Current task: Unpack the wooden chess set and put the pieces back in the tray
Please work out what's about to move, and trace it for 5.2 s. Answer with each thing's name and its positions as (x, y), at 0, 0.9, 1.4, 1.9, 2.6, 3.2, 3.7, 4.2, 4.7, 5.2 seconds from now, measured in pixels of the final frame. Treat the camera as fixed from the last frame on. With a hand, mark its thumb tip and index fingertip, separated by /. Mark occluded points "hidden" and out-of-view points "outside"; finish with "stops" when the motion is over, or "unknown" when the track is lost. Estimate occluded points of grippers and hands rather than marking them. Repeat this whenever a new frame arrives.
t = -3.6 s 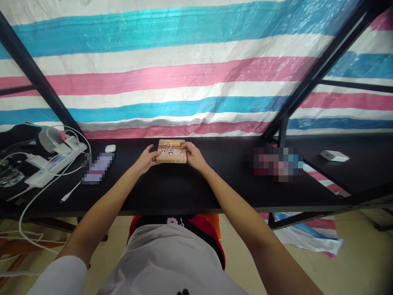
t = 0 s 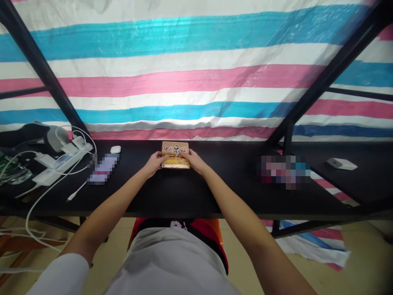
yellow printed chess box lid: (176, 155) (179, 147) (181, 152) (179, 165) (178, 164) (179, 162) (182, 150) (210, 136) (195, 140) (182, 145)
box tray of wooden chess pieces: hidden (179, 148) hidden hidden hidden hidden (179, 164) stops
left hand: (170, 156)/(166, 155) (169, 152)/(168, 149) (166, 154)/(169, 146) (171, 162)/(168, 153) (168, 174)/(167, 153) (172, 172)/(173, 160) (173, 158)/(171, 147) (168, 158)/(169, 154) (169, 160)/(171, 155) (168, 163)/(171, 156)
right hand: (180, 152)/(181, 151) (187, 153)/(184, 144) (188, 155)/(185, 145) (185, 157)/(187, 157) (186, 154)/(183, 152) (188, 155)/(188, 154) (193, 145)/(193, 142) (211, 140)/(209, 138) (202, 148)/(198, 147) (196, 148)/(191, 148)

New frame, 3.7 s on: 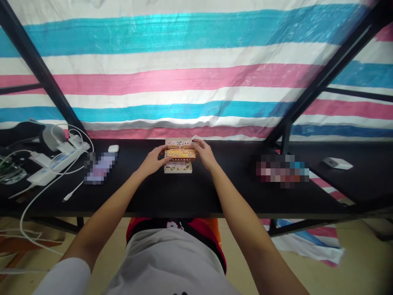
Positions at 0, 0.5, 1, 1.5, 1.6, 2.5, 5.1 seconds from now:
yellow printed chess box lid: (180, 149) (208, 135) (193, 139) (180, 144) (183, 142) (186, 145) (176, 147)
left hand: (171, 157)/(169, 146) (166, 157)/(167, 153) (166, 160)/(169, 154) (166, 162)/(169, 156) (166, 163)/(170, 155) (165, 165)/(169, 156) outside/(254, 285)
right hand: (192, 144)/(191, 141) (210, 139)/(207, 137) (200, 148)/(196, 146) (194, 147)/(189, 147) (195, 146)/(191, 146) (191, 151)/(190, 147) (180, 160)/(180, 153)

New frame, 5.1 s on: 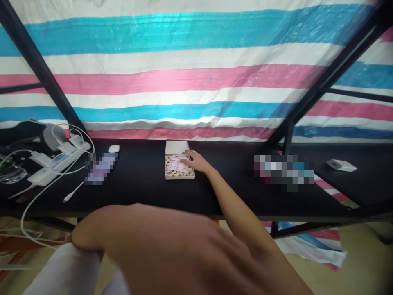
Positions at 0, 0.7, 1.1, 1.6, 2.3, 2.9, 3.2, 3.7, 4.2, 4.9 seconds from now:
folded red-and-white paper chessboard: (179, 164) (193, 157) (203, 154) (196, 154) (195, 152) stops
left hand: outside (168, 160)/(169, 155) (169, 161)/(170, 155) (169, 159)/(170, 154) (171, 162)/(171, 156) (171, 162)/(171, 157) (171, 163)/(172, 158) stops
right hand: (183, 161)/(183, 154) (194, 154)/(195, 146) (207, 149)/(213, 138) (199, 156)/(197, 154) (193, 152)/(191, 148) (187, 158)/(187, 155) (187, 158)/(189, 157) (188, 155)/(188, 157) (186, 159)/(188, 157) (197, 157)/(198, 158)

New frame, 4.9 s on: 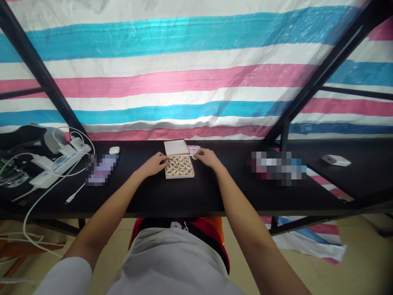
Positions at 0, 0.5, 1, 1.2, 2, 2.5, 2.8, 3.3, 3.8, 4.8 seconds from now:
round wooden chess piece: hidden hidden hidden hidden hidden (187, 157) (198, 158) (195, 162) stops
round wooden chess piece: hidden hidden hidden hidden hidden hidden hidden hidden (188, 163) (197, 166)
right hand: (195, 156)/(197, 157) (196, 156)/(187, 152) (189, 153)/(184, 153) (190, 153)/(185, 154) (186, 162)/(186, 160) (186, 161)/(186, 159) (197, 156)/(198, 157) (193, 159)/(196, 160) (190, 170)/(188, 166) (198, 165)/(198, 162)

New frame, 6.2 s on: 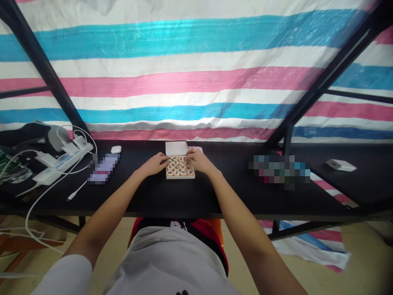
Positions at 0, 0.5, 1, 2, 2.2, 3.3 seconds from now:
round wooden chess piece: hidden (186, 163) (208, 168) (193, 172) (197, 175) (197, 175)
right hand: (190, 159)/(183, 162) (186, 163)/(182, 160) (205, 168)/(205, 160) (190, 174)/(185, 174) (196, 166)/(192, 164) (199, 158)/(199, 158)

